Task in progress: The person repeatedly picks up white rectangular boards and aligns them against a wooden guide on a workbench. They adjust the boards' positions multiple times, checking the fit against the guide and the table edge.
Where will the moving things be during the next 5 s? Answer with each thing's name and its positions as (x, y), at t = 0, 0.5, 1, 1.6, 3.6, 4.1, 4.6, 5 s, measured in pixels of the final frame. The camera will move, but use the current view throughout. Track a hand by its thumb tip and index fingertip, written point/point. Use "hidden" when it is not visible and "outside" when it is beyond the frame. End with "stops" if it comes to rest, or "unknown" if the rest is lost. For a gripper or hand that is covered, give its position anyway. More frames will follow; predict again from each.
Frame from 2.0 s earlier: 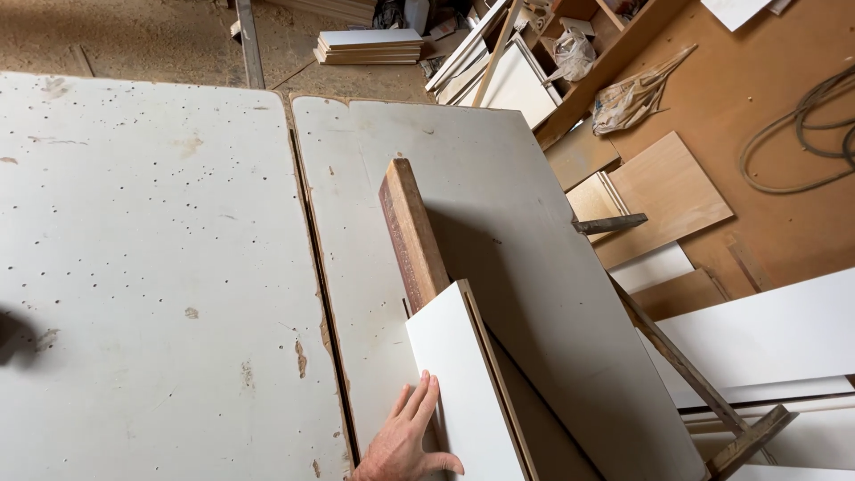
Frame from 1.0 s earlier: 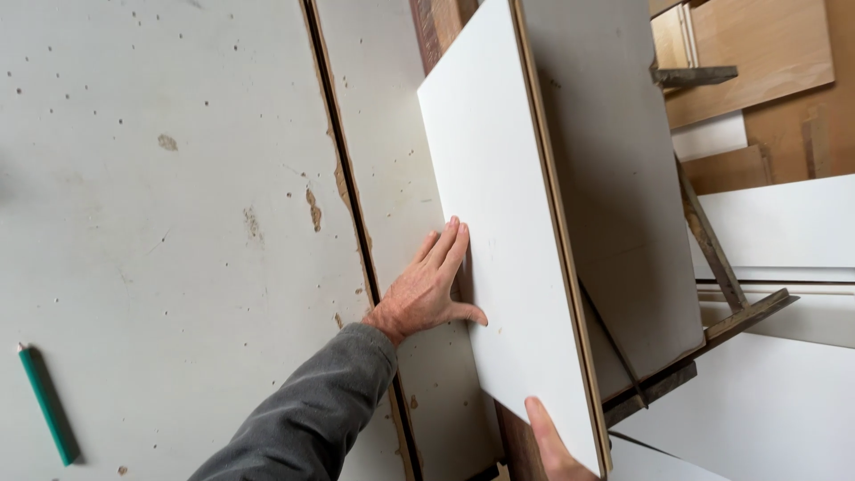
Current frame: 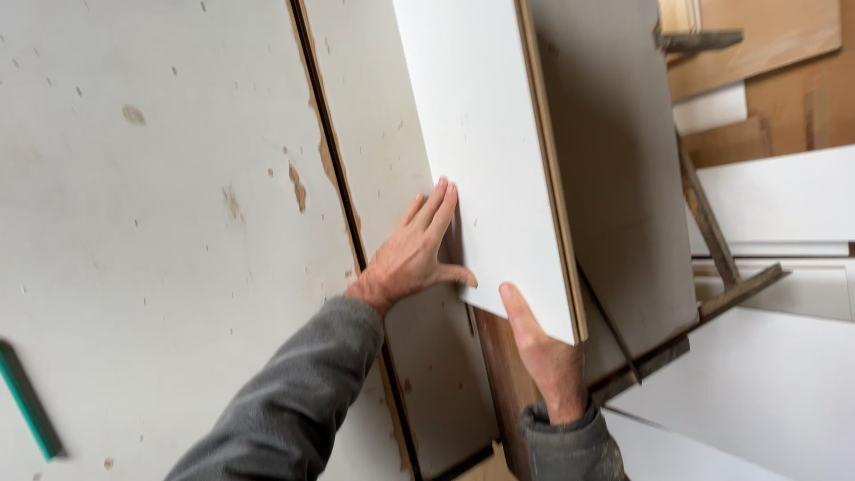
long white board with grooved edges: (484, 140) (480, 94) (473, 76) outside outside outside outside outside
left hand: (474, 296)/(447, 188) (470, 260)/(442, 155) (462, 227)/(432, 125) (425, 156)/(369, 96) outside outside outside outside
right hand: (507, 292)/(515, 274) (502, 260)/(508, 246) (492, 217)/(496, 204) (469, 129)/(478, 112) outside outside outside outside

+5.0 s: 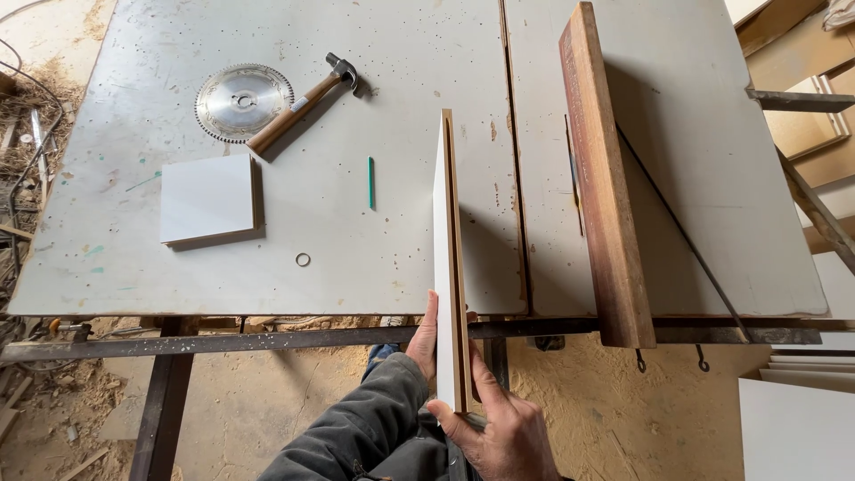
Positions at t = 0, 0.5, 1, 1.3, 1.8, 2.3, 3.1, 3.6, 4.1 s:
long white board with grooved edges: (449, 261) (450, 259) (460, 256) (477, 272) (501, 291) (488, 263) (515, 265) (517, 263) (518, 258)
left hand: (428, 292)/(467, 311) (429, 291)/(466, 308) (432, 290)/(465, 311) (441, 292)/(462, 313) (467, 293)/(466, 288) (508, 307)/(490, 292) (560, 317)/(522, 280) stops
right hand: (434, 405)/(476, 338) (438, 404)/(480, 341) (456, 400)/(494, 339) (495, 398)/(522, 347) (572, 394)/(550, 379) (508, 377)/(489, 364) (509, 376)/(492, 365) (511, 363)/(494, 366) (513, 361)/(497, 369)

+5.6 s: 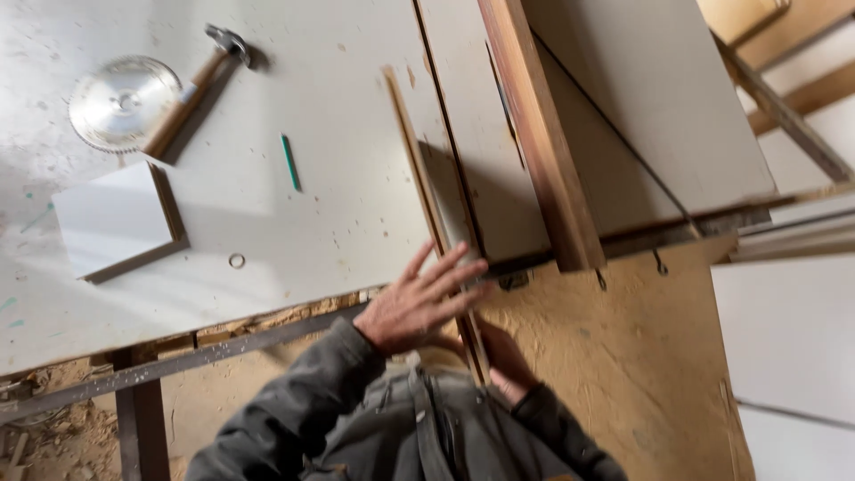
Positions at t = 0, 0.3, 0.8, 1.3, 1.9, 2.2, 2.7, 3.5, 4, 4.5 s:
long white board with grooved edges: (438, 224) (429, 265) (390, 252) (355, 266) (343, 269) (335, 263) (334, 248) (340, 257) stops
left hand: (458, 363)/(489, 284) (433, 350)/(433, 290) (363, 301)/(345, 257) (259, 352)/(290, 282) (259, 316)/(262, 273) (242, 310)/(249, 262) (247, 294)/(245, 259) (249, 308)/(245, 269) (254, 307)/(247, 262) (249, 305)/(247, 260)
right hand: (466, 335)/(463, 331) (560, 325)/(536, 305) (558, 258)/(521, 232) (458, 294)/(463, 246) (424, 309)/(440, 255) (411, 308)/(443, 244) (417, 340)/(442, 280) (414, 351)/(419, 304) (444, 327)/(456, 285) (425, 325)/(459, 274)

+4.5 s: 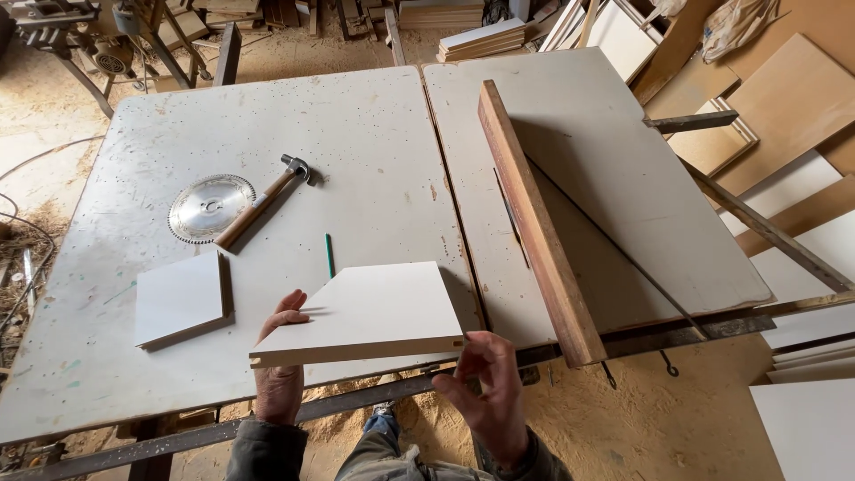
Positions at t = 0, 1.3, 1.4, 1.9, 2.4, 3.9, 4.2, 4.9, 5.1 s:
long white board with grooved edges: (371, 311) (408, 313) (409, 314) (397, 258) (412, 263) (395, 239) (391, 242) (386, 239) (383, 255)
left hand: (301, 346)/(302, 315) (357, 378)/(352, 356) (351, 359)/(370, 358) (392, 287)/(380, 272) (405, 271)/(382, 252) (418, 377)/(385, 335) (410, 378)/(375, 340) (386, 387)/(374, 360) (377, 369)/(372, 357)
right hand: (440, 376)/(470, 332) (488, 384)/(470, 397) (487, 383)/(468, 393) (454, 368)/(447, 363) (452, 387)/(441, 384) (407, 383)/(434, 356) (389, 369)/(416, 324) (392, 344)/(401, 337) (386, 365)/(391, 359)

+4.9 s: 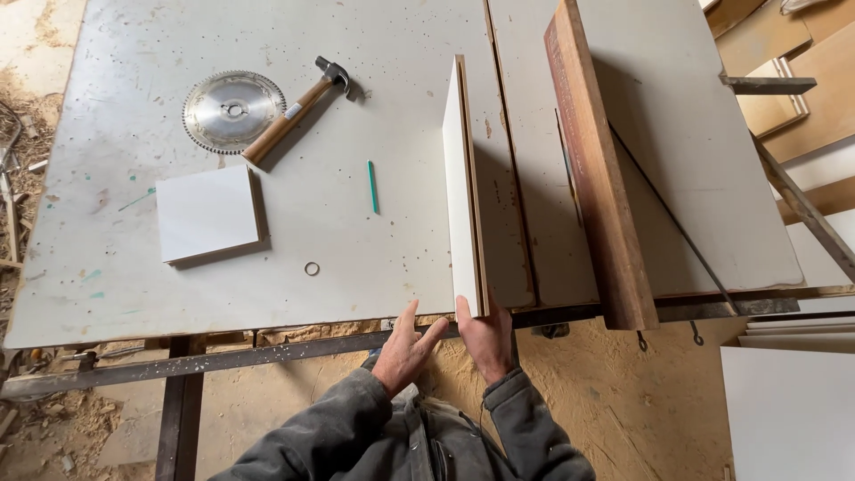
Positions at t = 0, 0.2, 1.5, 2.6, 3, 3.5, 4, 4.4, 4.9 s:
long white board with grooved edges: (464, 184) (465, 206) (414, 335) (328, 301) (298, 215) (291, 204) (298, 206) stops
left hand: (443, 336)/(425, 306) (437, 319)/(424, 303) (421, 287)/(422, 296) (325, 269)/(360, 287) (324, 288)/(352, 300) (323, 282)/(351, 297) (326, 279)/(354, 294) stops
right hand: (461, 298)/(468, 291) (461, 322)/(464, 315) unknown

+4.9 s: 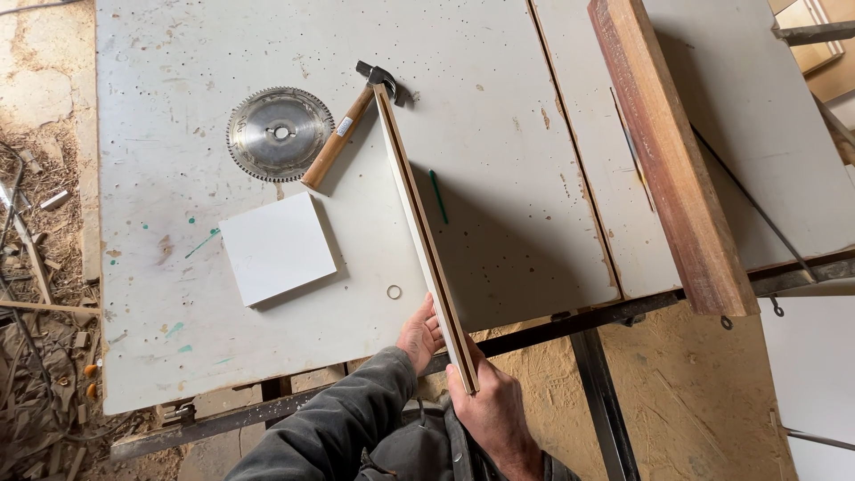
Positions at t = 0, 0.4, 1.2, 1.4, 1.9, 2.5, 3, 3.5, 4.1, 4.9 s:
long white board with grooved edges: (423, 238) (424, 238) (425, 237) (425, 236) (421, 229) (378, 245) (360, 255) (405, 265) stops
left hand: (426, 294)/(449, 306) (425, 292)/(447, 305) (425, 290)/(448, 301) (424, 289)/(447, 300) (425, 306)/(444, 315) (364, 301)/(357, 290) (337, 308)/(321, 313) (525, 333)/(511, 304) (746, 321)/(696, 280) (732, 312)/(693, 278)
right hand: (452, 369)/(462, 329) (451, 367)/(461, 329) (453, 367)/(464, 330) (452, 366)/(462, 329) (449, 359)/(457, 333) (403, 362)/(414, 345) (493, 382)/(493, 364) (689, 392)/(668, 394) (729, 325)/(724, 337) (727, 322)/(736, 337)

